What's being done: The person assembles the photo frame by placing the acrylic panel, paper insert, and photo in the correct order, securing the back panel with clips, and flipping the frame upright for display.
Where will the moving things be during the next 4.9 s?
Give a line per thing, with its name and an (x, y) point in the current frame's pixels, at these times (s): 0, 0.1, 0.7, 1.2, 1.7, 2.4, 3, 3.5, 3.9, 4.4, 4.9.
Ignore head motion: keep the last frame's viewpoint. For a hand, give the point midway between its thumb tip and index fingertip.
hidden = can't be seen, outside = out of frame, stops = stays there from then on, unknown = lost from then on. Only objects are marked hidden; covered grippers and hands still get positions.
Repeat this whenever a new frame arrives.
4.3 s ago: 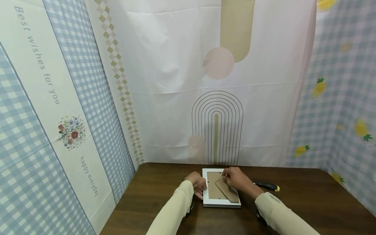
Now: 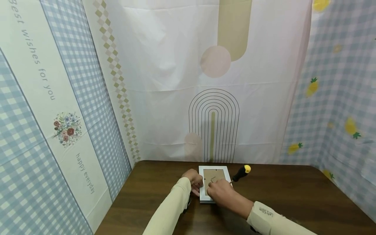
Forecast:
black and yellow screwdriver: (237, 177) (237, 176) (238, 166) (240, 166) (242, 166) (244, 167) (242, 166) (237, 162) (231, 160) (228, 160) (224, 159)

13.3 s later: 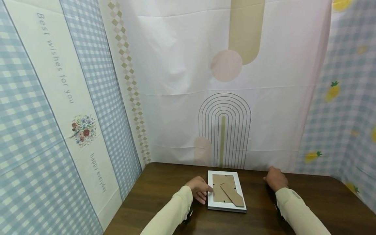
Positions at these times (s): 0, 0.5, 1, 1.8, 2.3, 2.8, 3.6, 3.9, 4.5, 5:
left hand: (213, 191) (214, 195) (214, 202) (213, 202) (214, 203) (214, 201) (214, 199) (213, 198) (214, 195) (214, 194)
right hand: (267, 177) (255, 172) (239, 171) (234, 174) stops

